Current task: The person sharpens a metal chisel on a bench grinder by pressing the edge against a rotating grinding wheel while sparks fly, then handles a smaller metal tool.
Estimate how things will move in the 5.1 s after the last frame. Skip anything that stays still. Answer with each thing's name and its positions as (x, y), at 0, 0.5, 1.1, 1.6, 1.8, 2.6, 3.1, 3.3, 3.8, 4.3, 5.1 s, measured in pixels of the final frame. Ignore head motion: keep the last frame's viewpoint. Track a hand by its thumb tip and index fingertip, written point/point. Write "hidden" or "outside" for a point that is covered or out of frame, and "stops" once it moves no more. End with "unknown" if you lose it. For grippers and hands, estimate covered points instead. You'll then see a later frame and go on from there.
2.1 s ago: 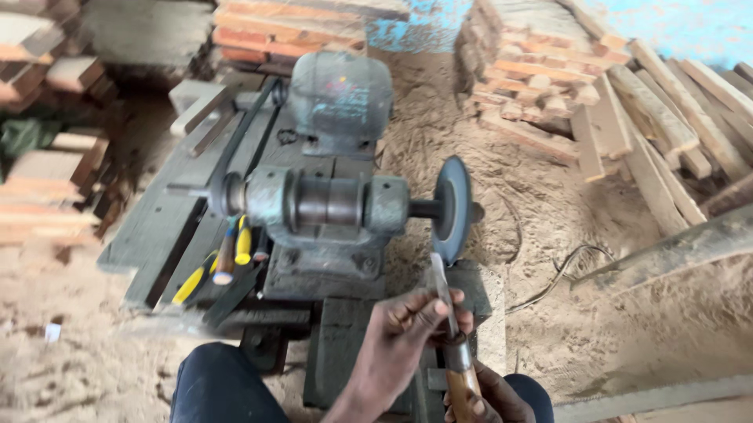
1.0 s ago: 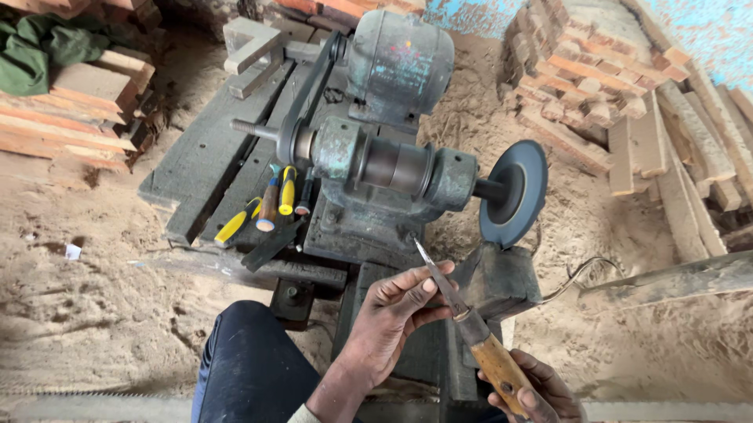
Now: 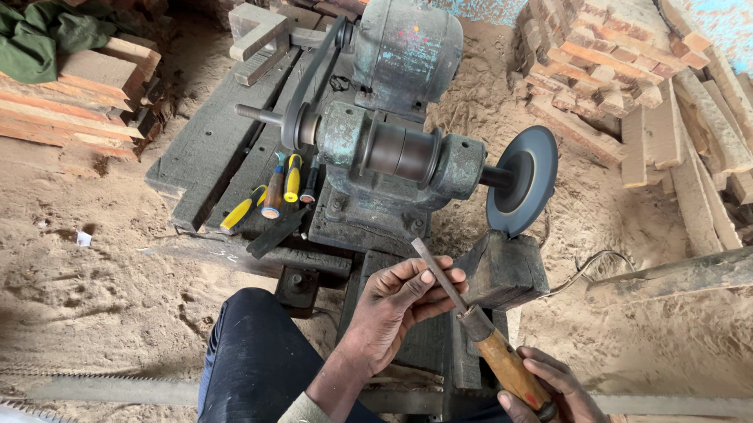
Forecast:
wooden-handled chisel: (476, 324) (487, 323) (488, 333) (477, 346) (471, 347) (490, 345) (516, 306) (520, 288) (527, 274) (528, 272) (521, 273)
left hand: (428, 271)/(446, 264) (440, 272)/(457, 263) (456, 280)/(463, 271) (464, 286)/(462, 282) (463, 285)/(460, 283) (490, 288)/(488, 283) (512, 270)/(501, 259) (514, 268)/(502, 253) (518, 254)/(507, 245) (522, 253)/(510, 247) (510, 255)/(501, 257)
right hand: (509, 392)/(525, 363) (520, 390)/(532, 359) (527, 377)/(509, 357) (500, 369)/(465, 365) (492, 370)/(454, 364) (504, 372)/(450, 355) (543, 348)/(522, 317) (550, 322)/(526, 295) (559, 304)/(532, 279) (556, 303)/(532, 278) (551, 305)/(530, 283)

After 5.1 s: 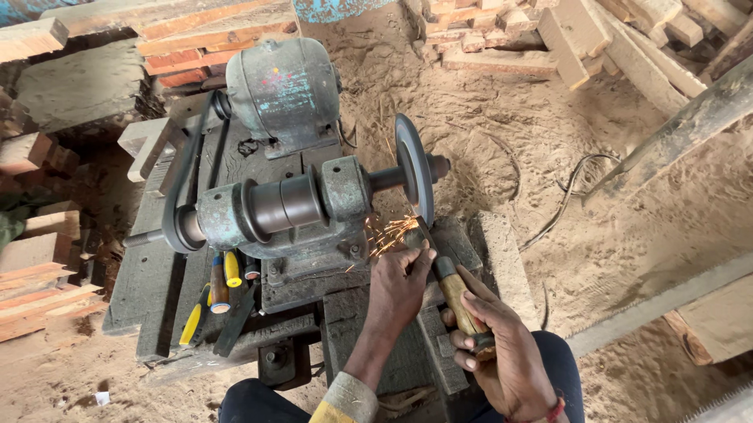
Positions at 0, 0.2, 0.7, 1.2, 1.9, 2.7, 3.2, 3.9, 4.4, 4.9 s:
wooden-handled chisel: (444, 268) (444, 267) (447, 269) (446, 269) (449, 269) (444, 267) (447, 265) (445, 265) (446, 267) (451, 283)
right hand: (468, 294)/(458, 272) (468, 293)/(459, 270) (474, 295)/(461, 272) (474, 296)/(460, 274) (476, 296)/(464, 276) (469, 293)/(461, 274) (472, 292)/(463, 272) (473, 289)/(460, 269) (474, 292)/(464, 274) (479, 313)/(470, 288)

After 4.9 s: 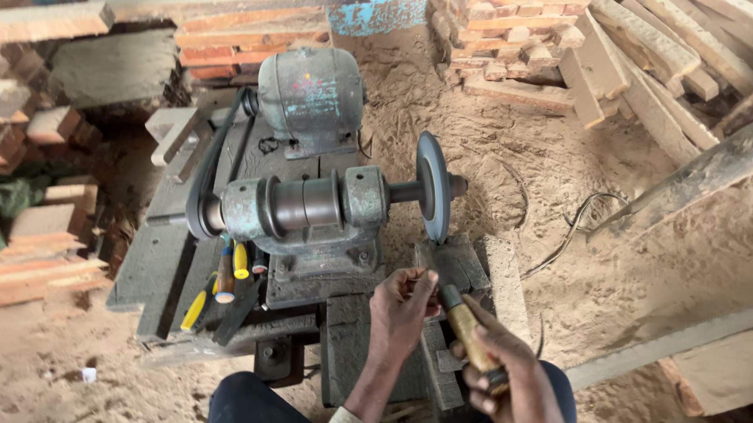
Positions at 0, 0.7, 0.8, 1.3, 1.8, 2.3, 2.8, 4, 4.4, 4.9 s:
wooden-handled chisel: (451, 298) (491, 351) (489, 351) (456, 359) (415, 368) (408, 373) (398, 382) (358, 374) (381, 388) (384, 380)
yellow and black handled chisel: (240, 251) (240, 251) (240, 251) (240, 251) (240, 251) (240, 251) (231, 252) (339, 398) (341, 388) (312, 382)
left hand: (428, 278)/(429, 275) (444, 303)/(460, 304) (442, 303)/(459, 304) (420, 311)/(444, 308) (293, 322)/(304, 316) (206, 311)/(196, 305) (246, 274)/(232, 268) outside (293, 334)/(326, 317) (307, 330)/(324, 314)
right hand: (477, 330)/(468, 305) (511, 389)/(513, 341) (510, 389)/(514, 342) (453, 388)/(476, 340) (407, 388)/(416, 353) (390, 379)/(404, 361) (382, 375)/(398, 365) (329, 395)/(336, 389) (350, 395)/(352, 384) (352, 386)/(356, 361)

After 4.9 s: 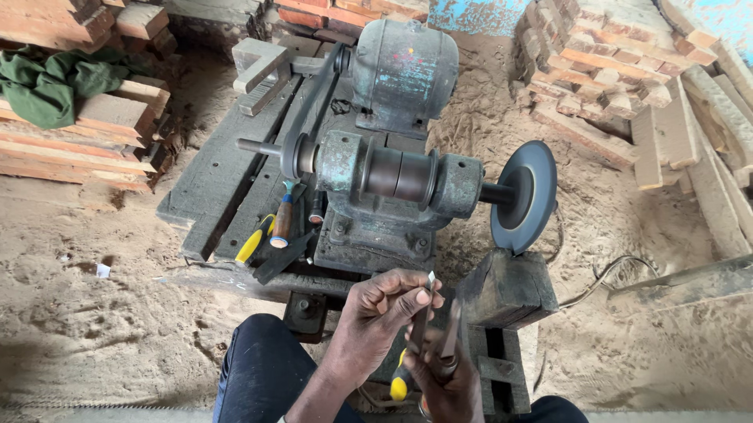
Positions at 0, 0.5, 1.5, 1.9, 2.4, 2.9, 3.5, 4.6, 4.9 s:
wooden-handled chisel: (446, 362) (466, 365) (435, 362) (436, 360) (435, 361) (436, 362) (449, 354) (541, 377) (541, 373)
yellow and black handled chisel: (412, 343) (405, 355) (413, 346) (417, 347) (415, 343) (416, 343) (387, 346) (305, 342) (298, 337)
left hand: (424, 294)/(436, 284) (437, 287)/(436, 274) (421, 267)/(439, 263) (425, 270)/(451, 269) (426, 271)/(449, 270) (428, 273)/(450, 270) (425, 281)/(439, 284) (419, 353)/(433, 356) (418, 350)/(429, 354)
right hand: (412, 358)/(420, 336) (454, 360)/(455, 342) (424, 362)/(447, 317) (420, 361)/(446, 316) (419, 359)/(445, 315) (420, 359)/(445, 316) (449, 354)/(464, 316) (503, 390)/(477, 363) (507, 388)/(477, 359)

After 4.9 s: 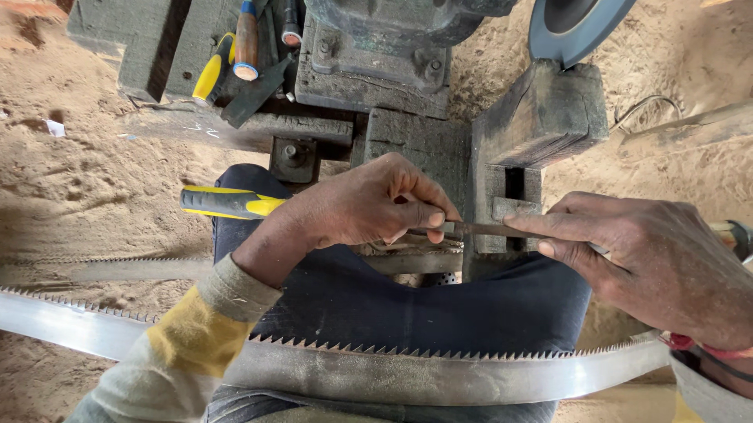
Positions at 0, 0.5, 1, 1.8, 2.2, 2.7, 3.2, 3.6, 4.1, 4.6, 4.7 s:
wooden-handled chisel: (598, 244) (595, 243) (596, 243) (592, 243) (590, 245) (589, 246) (596, 246) (598, 275) (576, 301) (592, 240) (592, 234)
yellow and black handled chisel: (288, 210) (284, 217) (278, 216) (278, 214) (278, 213) (280, 211) (282, 213) (417, 219) (544, 251) stops
left hand: (444, 222)/(456, 226) (446, 220)/(450, 222) (447, 219)/(447, 223) (446, 216)/(446, 222) (445, 217)/(444, 225) (445, 218)/(444, 226) (443, 199)/(445, 205) (456, 128)/(461, 135) (468, 118)/(460, 118) (568, 193)/(572, 189) (579, 190)/(585, 185)
right hand: (549, 261)/(512, 230) (551, 260)/(515, 228) (553, 256)/(518, 225) (547, 258)/(516, 229) (547, 260)/(516, 231) (545, 262)/(517, 233) (550, 255)/(525, 226) (544, 265)/(530, 225) (576, 268)/(557, 247) (562, 236)/(570, 205) (563, 232)/(584, 197)

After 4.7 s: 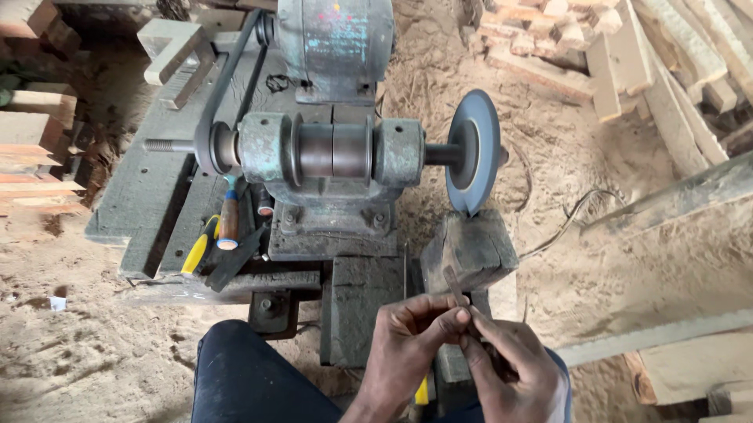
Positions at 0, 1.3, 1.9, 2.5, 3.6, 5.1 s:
wooden-handled chisel: (485, 343) (469, 348) (473, 345) (463, 333) (456, 289) (484, 271)
left hand: (459, 311)/(468, 304) (458, 291)/(457, 290) (467, 288)/(462, 287) (453, 281)/(457, 277) (447, 263)/(437, 256) (491, 259)/(461, 246)
right hand: (470, 342)/(478, 310) (490, 379)/(474, 344) (499, 375)/(465, 344) (466, 369)/(474, 327) (498, 323)/(462, 293) (518, 294)/(487, 273)

